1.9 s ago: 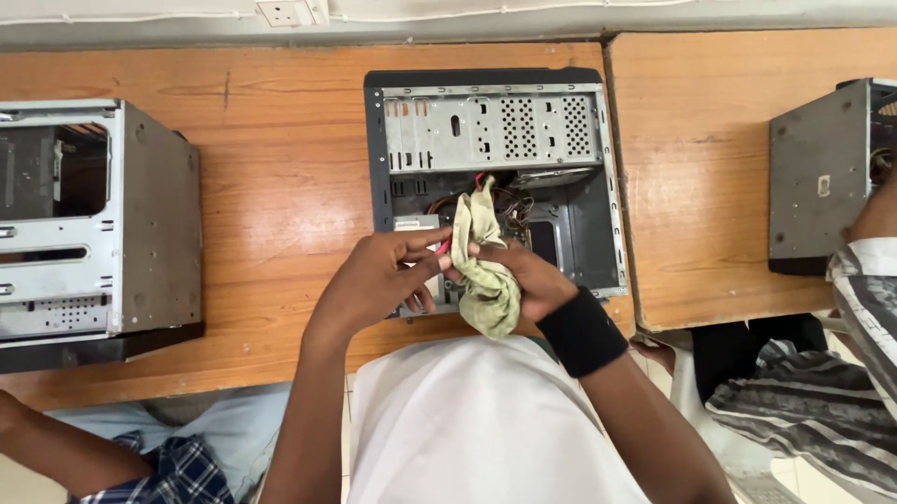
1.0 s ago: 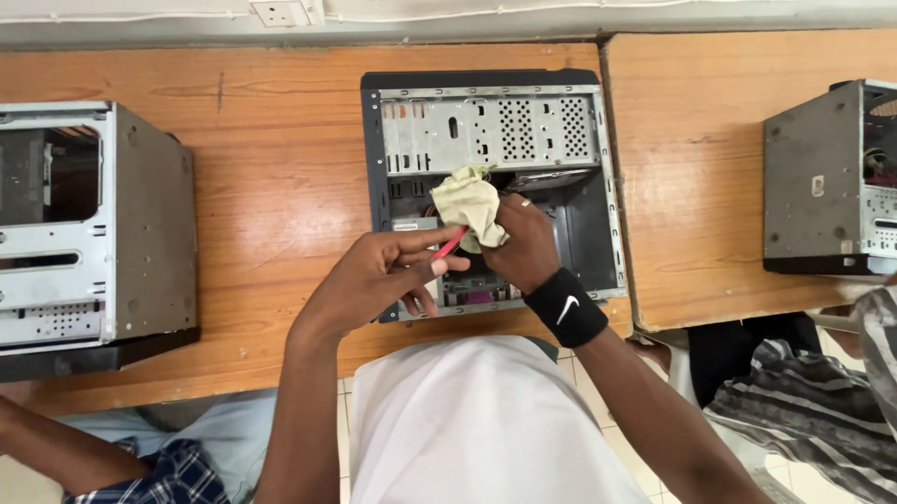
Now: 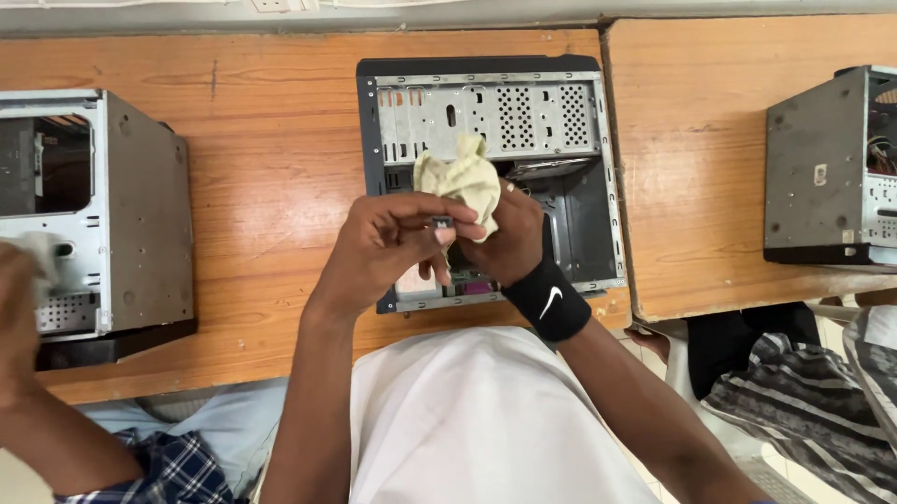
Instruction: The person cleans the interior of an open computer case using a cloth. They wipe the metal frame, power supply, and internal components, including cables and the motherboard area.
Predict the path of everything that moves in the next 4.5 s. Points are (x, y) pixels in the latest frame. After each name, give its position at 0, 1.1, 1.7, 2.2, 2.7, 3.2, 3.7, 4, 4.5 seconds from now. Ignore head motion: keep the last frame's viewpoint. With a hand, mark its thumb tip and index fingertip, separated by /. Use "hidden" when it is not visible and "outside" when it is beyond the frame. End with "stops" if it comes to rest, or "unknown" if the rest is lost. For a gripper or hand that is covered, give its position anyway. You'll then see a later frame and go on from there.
pale green checkered cloth: (460, 179) (537, 191) (621, 179) (559, 207) (597, 191) (582, 190) (563, 202) (556, 217) (592, 185)
red SATA cable: (442, 232) (561, 184) (642, 155) (562, 183) (496, 206) (515, 218) (523, 210) (535, 210) (518, 215)
left hand: (449, 231)/(467, 218) (474, 157)/(486, 123) (528, 209)/(541, 185) (515, 239)/(519, 209) (484, 212)/(487, 207) (510, 224)/(515, 215) (532, 220)/(529, 223) (530, 216)/(533, 216) (507, 216)/(517, 225)
right hand: (454, 218)/(460, 193) (526, 202)/(531, 181) (607, 178)/(616, 170) (603, 142)/(588, 129) (615, 192)/(606, 169) (554, 207)/(561, 183) (596, 169)/(568, 147) (609, 150)/(572, 136) (555, 198)/(570, 167)

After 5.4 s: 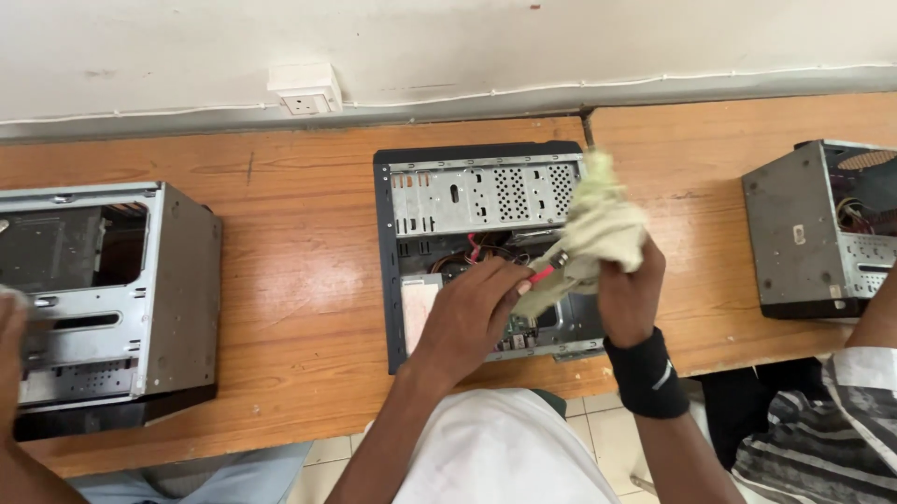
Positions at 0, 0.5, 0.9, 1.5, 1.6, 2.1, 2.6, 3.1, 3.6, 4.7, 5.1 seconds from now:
pale green checkered cloth: (596, 235) (468, 298) (518, 280) (443, 283) (448, 283) (445, 284) (464, 294) (467, 284) (495, 265) (528, 260) (558, 223)
red SATA cable: (538, 276) (501, 258) (478, 248) (434, 250) (436, 244) (440, 248) (465, 279) (468, 247) (511, 245) (492, 264) (484, 272)
left hand: (525, 288)/(525, 274) (455, 264)/(487, 258) (466, 257)/(484, 260) (423, 233)/(432, 230) (421, 238)/(434, 235) (439, 250)/(448, 236) (457, 286)/(471, 285) (465, 234)/(471, 230) (453, 225)/(475, 208) (490, 277)/(507, 263) (481, 278)/(491, 284)
right hand: (601, 242)/(594, 226) (479, 325)/(472, 280) (542, 266)/(534, 235) (452, 283)/(447, 263) (464, 285)/(455, 262) (440, 277)/(428, 262) (471, 278)/(468, 252) (468, 296)/(461, 270) (497, 273)/(501, 238) (519, 250)/(526, 217) (569, 247)/(578, 208)

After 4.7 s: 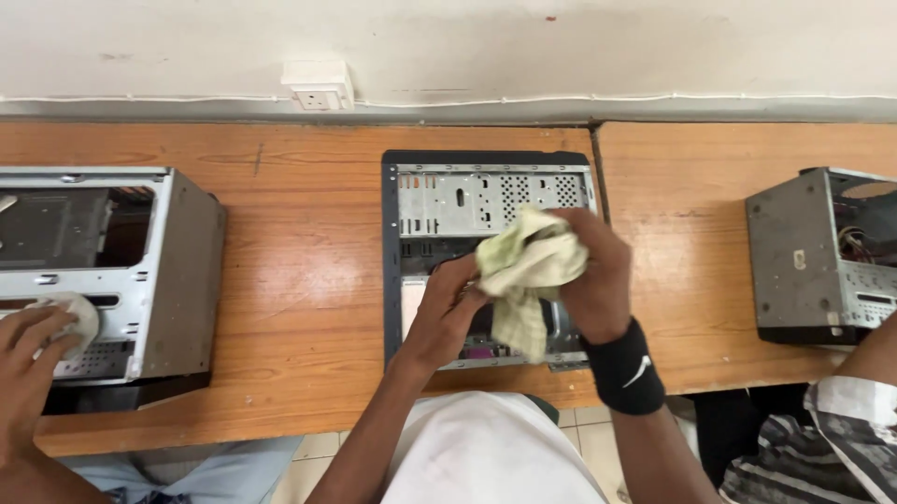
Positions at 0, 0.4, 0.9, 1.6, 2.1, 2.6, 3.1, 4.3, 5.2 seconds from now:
pale green checkered cloth: (530, 266) (561, 232) (485, 275) (569, 243) (527, 257) (532, 259) (532, 292) (533, 264) (539, 273)
red SATA cable: (494, 267) (486, 274) (491, 274) (497, 274) (493, 267) (508, 268) (514, 285) (513, 287) (522, 285)
left hand: (492, 280)/(509, 267) (483, 280)/(492, 287) (489, 294)/(497, 250) (491, 284)/(504, 269) (489, 273)/(502, 264) (502, 278)/(512, 263) (510, 288)/(520, 278) (498, 293)/(520, 263) (513, 294)/(525, 274)
right hand: (521, 256)/(531, 222) (571, 256)/(583, 218) (505, 291)/(504, 236) (602, 213)/(586, 207) (567, 232)/(536, 221) (560, 253)/(551, 217) (546, 261)/(533, 254) (550, 275)/(553, 236) (559, 265)/(556, 237)

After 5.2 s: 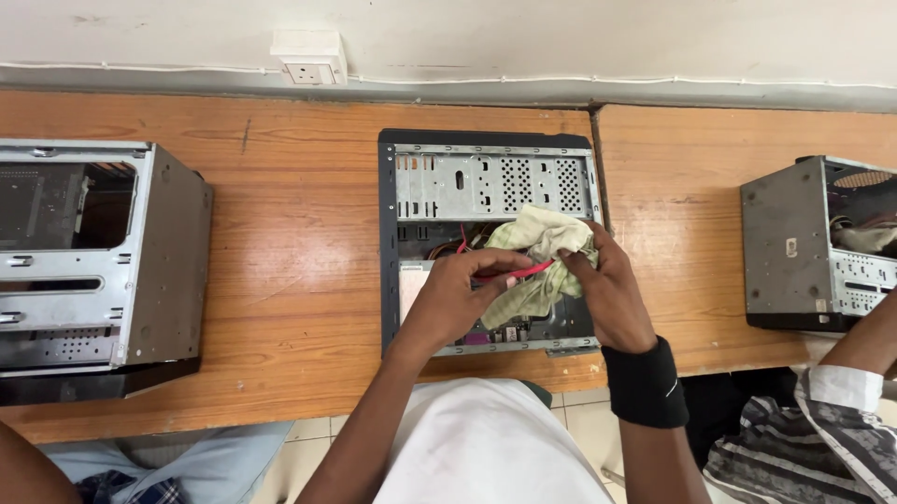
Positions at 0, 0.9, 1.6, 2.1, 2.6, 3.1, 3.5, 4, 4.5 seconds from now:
pale green checkered cloth: (541, 259) (601, 255) (407, 280) (438, 265) (424, 256) (437, 270) (462, 262) (490, 266) (505, 325)
red SATA cable: (524, 272) (453, 222) (441, 253) (427, 264) (390, 265) (428, 280) (464, 276) (514, 281) (485, 360)
left hand: (516, 281)/(529, 260) (452, 213)/(453, 201) (358, 287)/(365, 304) (355, 305)/(351, 310) (303, 274)/(322, 296) (341, 287)/(352, 313) (401, 286)/(402, 309) (521, 322)/(522, 341) (492, 250)/(496, 255)
right hand: (562, 252)/(559, 223) (660, 230)/(629, 219) (428, 311)/(405, 263) (468, 274)/(452, 241) (442, 284)/(420, 246) (455, 273)/(437, 251) (479, 271)/(463, 252) (517, 276)/(494, 253) (527, 341)/(503, 326)

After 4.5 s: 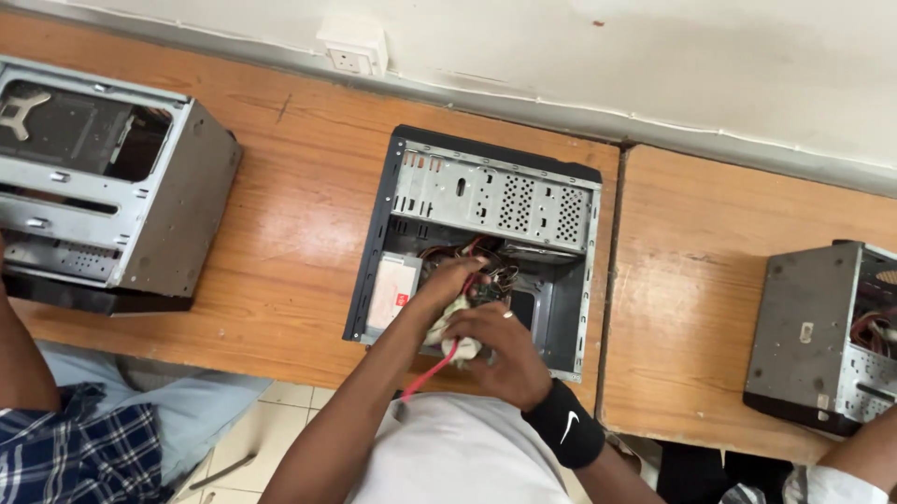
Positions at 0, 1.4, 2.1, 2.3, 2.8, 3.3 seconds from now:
pale green checkered cloth: (454, 330) (458, 258) (466, 254) (469, 255) (464, 263) (468, 300)
red SATA cable: (440, 364) (414, 368) (416, 344) (431, 318) (438, 314) (476, 356)
left hand: (483, 262)/(488, 268) (455, 280)/(459, 287) (459, 268)/(466, 287) (466, 281)/(472, 291) (459, 285)/(477, 286) (456, 366)/(485, 356)
right hand: (474, 352)/(450, 329) (469, 248)/(455, 256) (473, 241)/(456, 246) (480, 244)/(467, 245) (476, 262)/(456, 267) (488, 292)/(457, 297)

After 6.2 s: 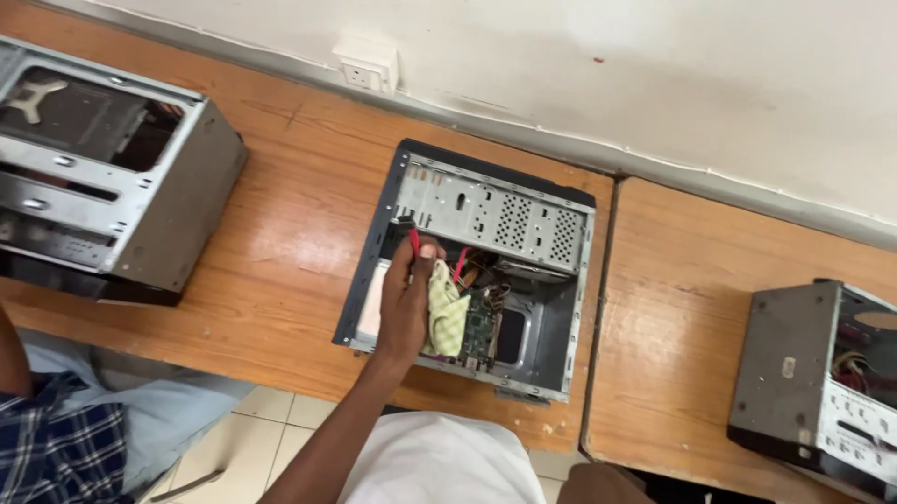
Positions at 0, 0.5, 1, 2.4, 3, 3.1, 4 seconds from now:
pale green checkered cloth: (444, 311) (445, 312) (441, 310) (447, 316) (451, 337) (457, 339) (495, 312)
red SATA cable: (418, 246) (418, 252) (418, 254) (452, 298) (460, 305) (471, 307) (504, 266)
left hand: (426, 247)/(440, 254) (431, 254)/(445, 262) (429, 256)/(449, 247) (454, 290)/(477, 306) (464, 274)/(482, 280) (479, 284)/(497, 285) (531, 260)/(541, 253)

